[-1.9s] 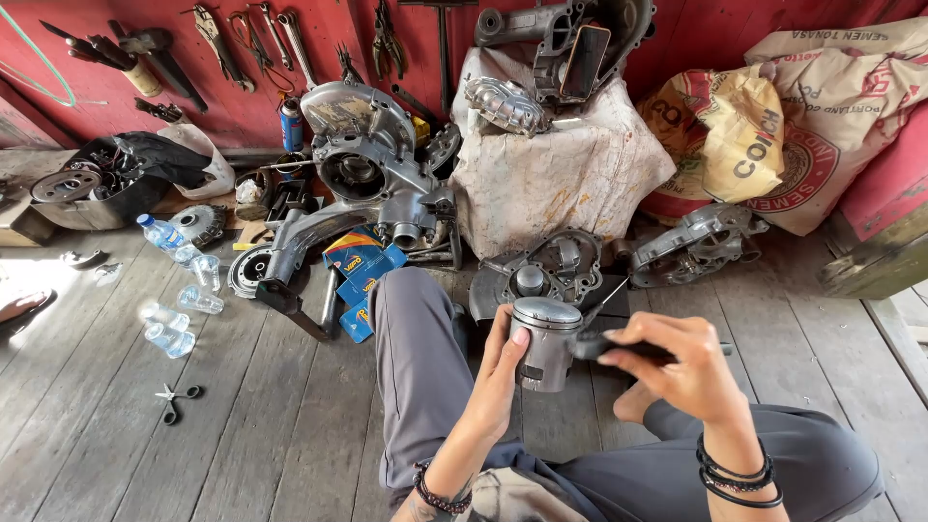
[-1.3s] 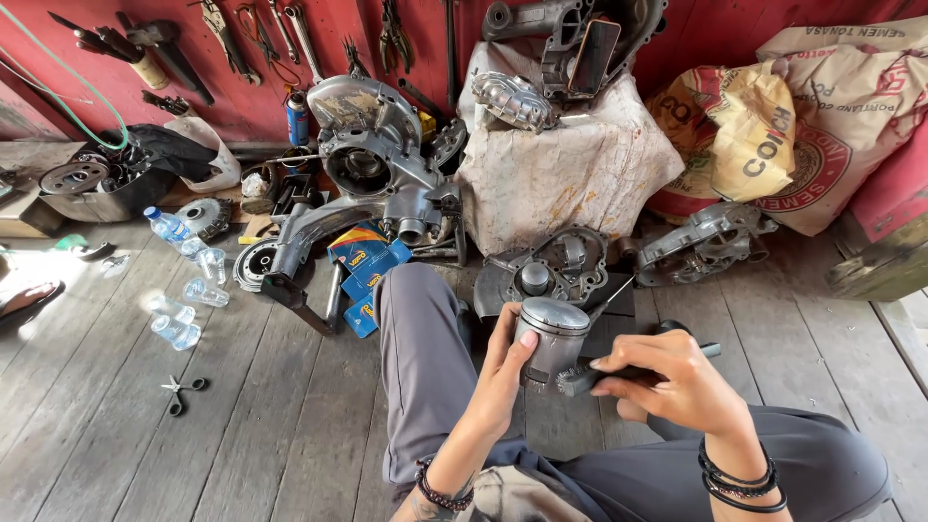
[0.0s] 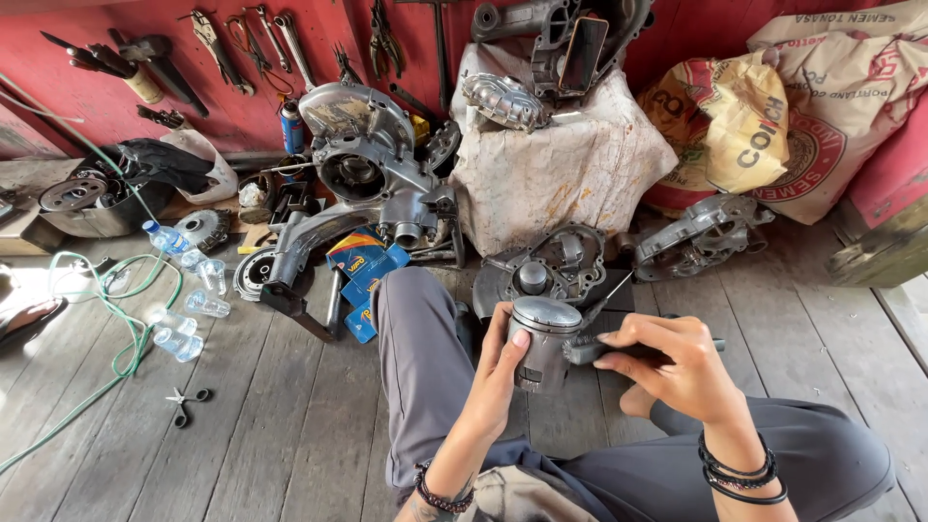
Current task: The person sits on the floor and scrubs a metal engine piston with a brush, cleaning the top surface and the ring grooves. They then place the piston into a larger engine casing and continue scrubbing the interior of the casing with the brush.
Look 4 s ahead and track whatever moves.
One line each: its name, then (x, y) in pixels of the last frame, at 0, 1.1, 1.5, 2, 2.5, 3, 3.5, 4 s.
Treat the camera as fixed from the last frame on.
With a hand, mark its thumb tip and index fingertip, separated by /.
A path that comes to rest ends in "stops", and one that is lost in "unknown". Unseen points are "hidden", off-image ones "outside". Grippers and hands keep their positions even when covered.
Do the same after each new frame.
black-handled wire brush: (642, 349) (631, 374) (623, 379) (642, 342) (619, 380) (638, 351) (632, 368) (635, 355)
left hand: (523, 329)/(533, 318) (525, 330)/(535, 322) (524, 330)/(533, 324) (521, 330)/(530, 316) (518, 334)/(525, 316) (519, 332)/(526, 317) (556, 370)/(529, 309) (561, 372)/(532, 309)
right hand: (603, 358)/(613, 347) (585, 400)/(588, 390) (580, 404)/(590, 385) (600, 356)/(619, 347) (580, 401)/(592, 387) (597, 360)/(615, 356) (582, 389)/(597, 374) (588, 380)/(606, 364)

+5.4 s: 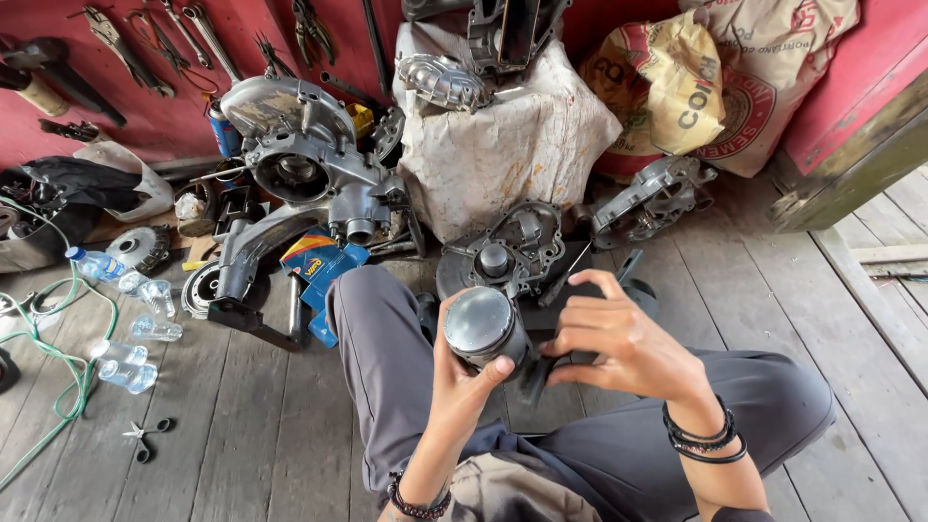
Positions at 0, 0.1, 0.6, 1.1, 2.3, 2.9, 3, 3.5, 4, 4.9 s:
silver metal engine piston: (486, 329) (482, 329) (485, 329) (485, 330) (488, 330) (486, 331) (489, 331) (486, 331) (491, 335) (497, 349)
black-handled wire brush: (577, 336) (587, 319) (579, 336) (585, 328) (592, 314) (591, 315) (585, 327) (591, 315) (579, 350) (585, 348)
left hand: (511, 360)/(479, 297) (508, 357)/(473, 295) (511, 359)/(481, 300) (503, 354)/(478, 298) (509, 358)/(485, 298) (506, 357)/(484, 297) (507, 358)/(486, 299) (508, 358)/(486, 299) (505, 365)/(496, 301) (477, 360)/(511, 315)
right hand: (543, 378)/(555, 358) (552, 352)/(560, 336) (540, 379)/(554, 358) (547, 373)/(563, 354) (555, 349)/(566, 332) (554, 346)/(565, 332) (547, 363)/(558, 345) (554, 344)/(563, 328) (544, 376)/(560, 357) (551, 369)/(560, 346)

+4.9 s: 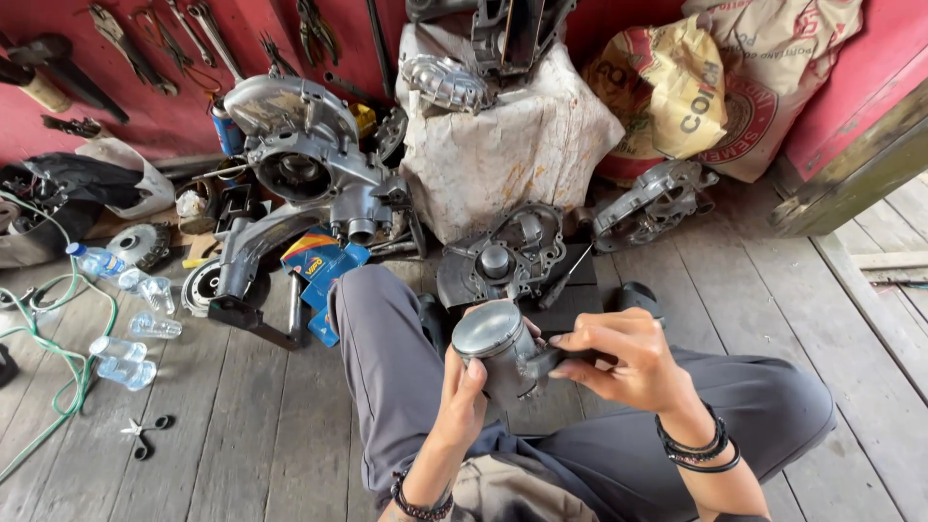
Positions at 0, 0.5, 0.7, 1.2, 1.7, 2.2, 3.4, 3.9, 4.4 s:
silver metal engine piston: (499, 349) (507, 350) (515, 350) (506, 366) (510, 367) (513, 370) (517, 377) (517, 374) (522, 379)
black-handled wire brush: (587, 349) (594, 351) (606, 334) (605, 341) (618, 344) (627, 348) (632, 353) (644, 297) (628, 324)
left hand: (479, 361)/(513, 316) (490, 360)/(514, 317) (501, 361)/(516, 311) (492, 354)/(519, 316) (495, 354)/(522, 316) (502, 365)/(525, 320) (505, 378)/(533, 328) (487, 344)/(521, 304) (499, 348)/(542, 333)
right hand: (553, 370)/(562, 347) (558, 367)/(572, 347) (571, 350)/(586, 336) (563, 362)/(576, 340) (569, 361)/(587, 345) (577, 365)/(594, 348) (580, 381)/(587, 355) (595, 355)/(610, 326) (557, 413)/(586, 364)

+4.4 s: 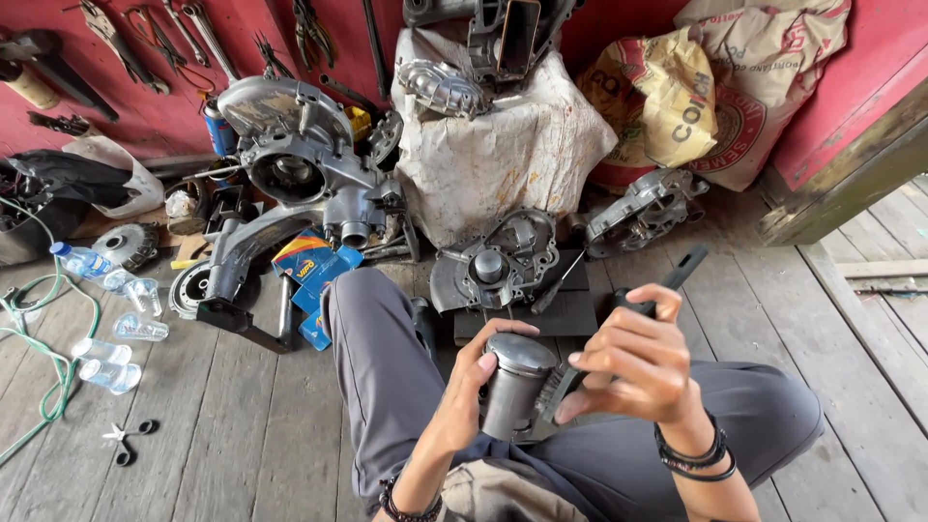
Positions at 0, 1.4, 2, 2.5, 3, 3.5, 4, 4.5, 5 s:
silver metal engine piston: (516, 384) (480, 345) (479, 344) (470, 339) (465, 343) (462, 333) (461, 337) (464, 351) (447, 371)
black-handled wire brush: (622, 329) (580, 339) (593, 329) (579, 335) (600, 318) (583, 321) (571, 338) (569, 338) (551, 375)
left hand: (494, 353)/(537, 337) (480, 367)/(474, 309) (457, 378)/(471, 298) (445, 368)/(454, 291) (436, 376)/(452, 299) (423, 356)/(446, 290) (440, 355)/(457, 297) (472, 368)/(438, 318) (452, 396)/(419, 334)
right hand: (551, 418)/(579, 369) (505, 421)/(537, 367) (514, 413)/(547, 355) (506, 421)/(541, 367) (521, 398)/(554, 342) (522, 389)/(545, 332) (522, 343)/(534, 339) (529, 328)/(546, 328) (522, 390)/(530, 380)

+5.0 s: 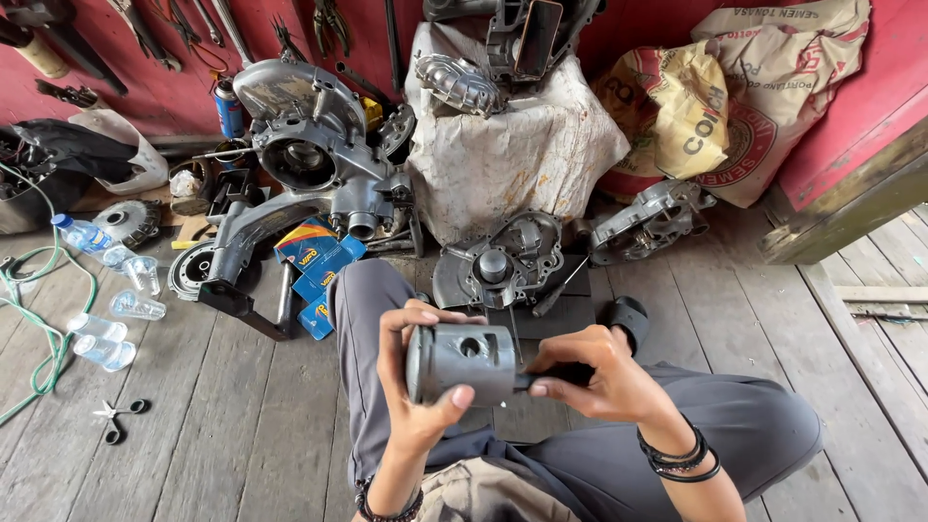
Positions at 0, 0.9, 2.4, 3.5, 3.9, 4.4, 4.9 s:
silver metal engine piston: (461, 364) (484, 385) (468, 363) (497, 389) (444, 357) (457, 365) (462, 376)
black-handled wire brush: (558, 376) (562, 379) (568, 376) (573, 391) (615, 308) (679, 372) (638, 426)
left hand: (466, 389)/(434, 326) (497, 412)/(465, 341) (463, 365)/(458, 320) (508, 417)/(494, 346) (401, 339)/(440, 311) (429, 363)/(455, 318) (445, 386)/(453, 331)
right hand: (529, 389)/(536, 380) (532, 406)/(535, 398) (526, 385)/(552, 376) (540, 418)/(553, 407) (630, 322)/(632, 297) (683, 420)/(620, 363) (586, 416)/(554, 411)

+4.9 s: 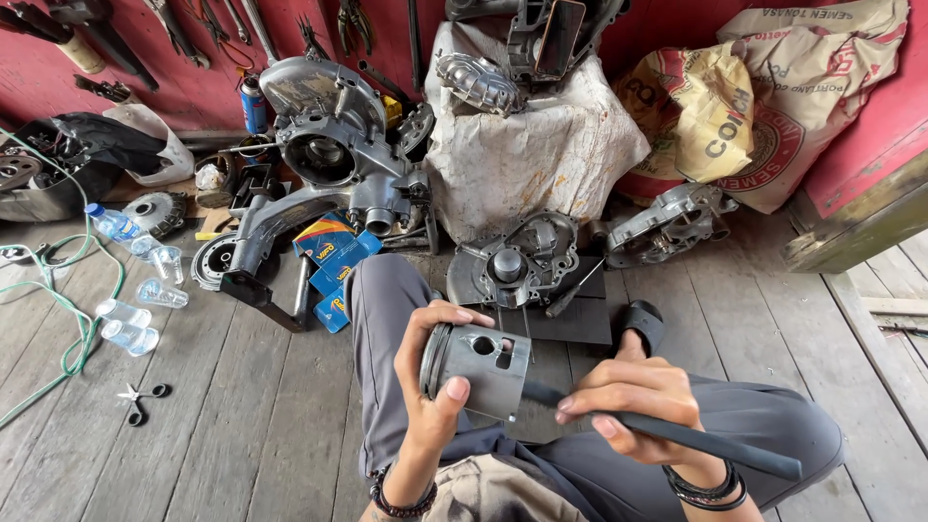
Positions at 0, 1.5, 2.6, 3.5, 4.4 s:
silver metal engine piston: (476, 370) (490, 347) (519, 369) (517, 381) (520, 382)
black-handled wire brush: (652, 426) (647, 397) (670, 422) (662, 410) (701, 426)
left hand: (460, 378)/(468, 325) (491, 363)/(481, 315) (529, 390)/(513, 332) (498, 373)/(521, 345) (499, 361)/(527, 354)
right hand: (599, 414)/(567, 408) (591, 379)/(572, 363) (599, 401)/(583, 382) (617, 410)/(588, 387) (659, 426)/(638, 401)

